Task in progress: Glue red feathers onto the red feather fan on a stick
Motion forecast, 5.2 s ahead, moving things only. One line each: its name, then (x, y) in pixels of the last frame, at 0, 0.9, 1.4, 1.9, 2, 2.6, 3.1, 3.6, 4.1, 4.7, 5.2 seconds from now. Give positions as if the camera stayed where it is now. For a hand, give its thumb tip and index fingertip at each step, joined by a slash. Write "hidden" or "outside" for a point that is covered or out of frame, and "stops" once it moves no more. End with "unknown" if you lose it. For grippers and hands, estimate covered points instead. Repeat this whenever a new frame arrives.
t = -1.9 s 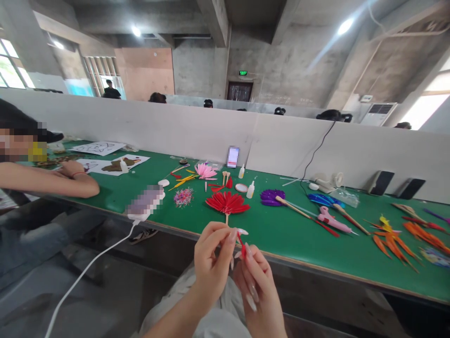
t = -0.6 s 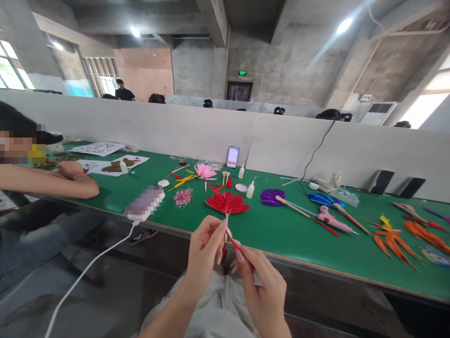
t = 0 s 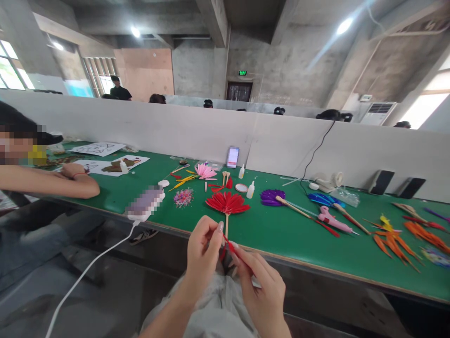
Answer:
red feather: (240, 257) (247, 260) (248, 263) (245, 262) (243, 262) (239, 263) (239, 263) (240, 263) (247, 263) (256, 256) (249, 215)
left hand: (221, 225)/(217, 243) (216, 223)/(216, 243) (227, 228)/(229, 236) (221, 226)/(220, 243) (220, 226)/(219, 243) (218, 225)/(217, 244) (216, 225)/(215, 243) (213, 228)/(214, 247) (209, 224)/(209, 241) (208, 203)/(202, 217) (213, 190)/(213, 197)
right hand: (240, 260)/(231, 249) (244, 262)/(237, 257) (242, 260)/(235, 254) (241, 260)/(233, 255) (240, 260)/(232, 255) (237, 263)/(229, 258) (236, 262)/(229, 256) (237, 265)/(230, 258) (241, 263)/(234, 257) (249, 251)/(243, 251) (244, 215)/(241, 215)

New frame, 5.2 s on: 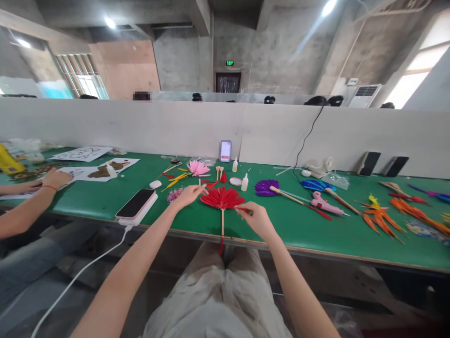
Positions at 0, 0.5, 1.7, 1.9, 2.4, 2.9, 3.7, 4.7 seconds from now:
red feather: (243, 209) (229, 192) (224, 196) (224, 196) (222, 192) (222, 192) (218, 191) (214, 192)
left hand: (205, 187)/(206, 195) (231, 192)/(224, 200) (228, 195)/(224, 194) (228, 195)/(224, 194) (227, 188)/(223, 185) (229, 187)/(227, 188) (220, 184)/(218, 181) (213, 185)/(210, 182)
right hand: (238, 210)/(235, 210) (228, 185)/(228, 184) (222, 215)/(228, 198) (220, 216)/(225, 199) (219, 215)/(223, 200) (219, 216)/(223, 200) (219, 215)/(222, 200) (224, 207)/(222, 199)

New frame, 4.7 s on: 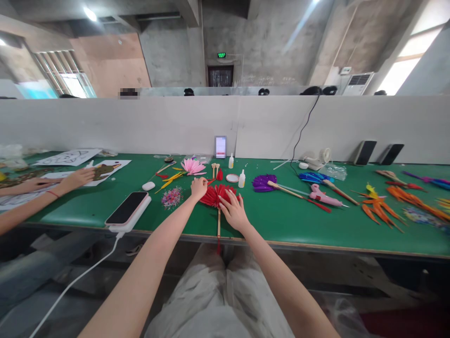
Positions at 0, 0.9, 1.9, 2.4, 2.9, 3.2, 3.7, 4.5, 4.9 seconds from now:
left hand: (209, 183)/(206, 180) (208, 186)/(205, 182) (207, 185)/(204, 181) (206, 180)/(204, 178) (203, 180)/(205, 179) (204, 179)/(207, 178) (204, 176)/(207, 175) (208, 185)/(208, 179) (214, 177)/(214, 173)
right hand: (222, 206)/(219, 197) (221, 208)/(218, 200) (219, 209)/(217, 199) (219, 209)/(216, 200) (220, 209)/(216, 199) (221, 209)/(216, 198) (221, 210)/(215, 199) (231, 176)/(228, 174) (234, 180)/(230, 178)

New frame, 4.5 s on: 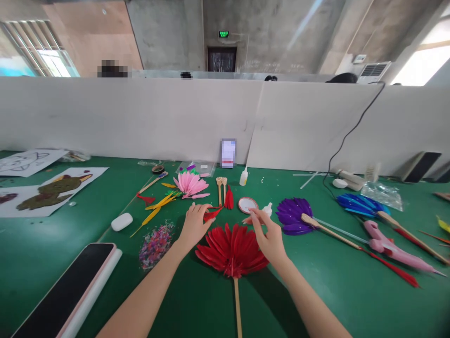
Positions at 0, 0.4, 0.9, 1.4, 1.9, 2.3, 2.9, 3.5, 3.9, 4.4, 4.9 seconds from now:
red feather: hidden hidden hidden (268, 211) (258, 229) (257, 231) (251, 238) (249, 245) (277, 292) (263, 286) (271, 278)
small bunch of red feathers: (229, 198) (229, 198) (232, 191) (255, 220) (249, 237) (245, 237) (238, 243) (231, 242) (214, 222) (215, 205) (215, 205)
left hand: (213, 219)/(213, 208) (223, 207)/(222, 199) (228, 199)/(232, 194) (245, 224)/(246, 224) (253, 246)/(249, 245) (246, 240)/(233, 249) (248, 245)/(240, 258) (238, 236)/(229, 247) (212, 215)/(207, 224) (214, 206)/(206, 199) (249, 235)/(246, 240)
right hand: (255, 219)/(249, 213) (260, 225)/(252, 220) (259, 226)/(251, 222) (267, 216)/(249, 220) (249, 230)/(239, 217) (248, 230)/(235, 231) (251, 229)/(261, 264) (246, 243)/(256, 280) (253, 265)/(278, 309) (253, 259)/(252, 285) (249, 248)/(248, 278)

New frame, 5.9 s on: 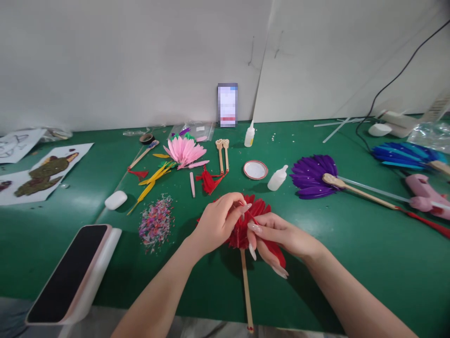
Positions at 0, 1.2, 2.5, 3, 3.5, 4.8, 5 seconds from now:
red feather: (271, 246) (270, 244) (260, 226) (255, 217) stops
right hand: (249, 225)/(254, 249) (247, 224)/(248, 247) (244, 215)/(258, 235) (252, 215)/(258, 228) (256, 211)/(250, 216) (256, 213)/(249, 215) (250, 215)/(244, 214)

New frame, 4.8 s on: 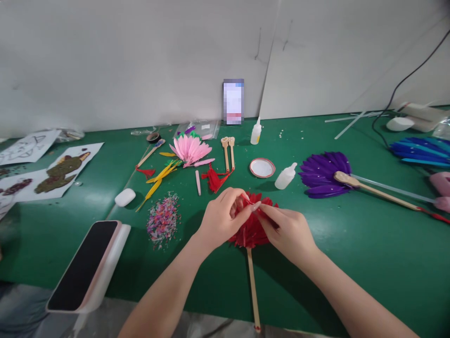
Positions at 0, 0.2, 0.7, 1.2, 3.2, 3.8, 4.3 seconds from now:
red feather: (264, 216) (264, 216) (260, 217) (269, 216) (208, 157) (279, 208) (264, 227)
left hand: (253, 206)/(247, 202) (247, 200)/(247, 201) (241, 196)/(243, 207) (241, 200)/(242, 211) (183, 169)/(195, 177) (193, 198)/(196, 208) (217, 243)/(221, 224)
right hand: (263, 211)/(255, 214) (256, 213)/(251, 212) (253, 212)/(250, 227) (261, 202)/(257, 210) (189, 213)/(189, 199) (255, 190)/(245, 199) (238, 227)/(231, 213)

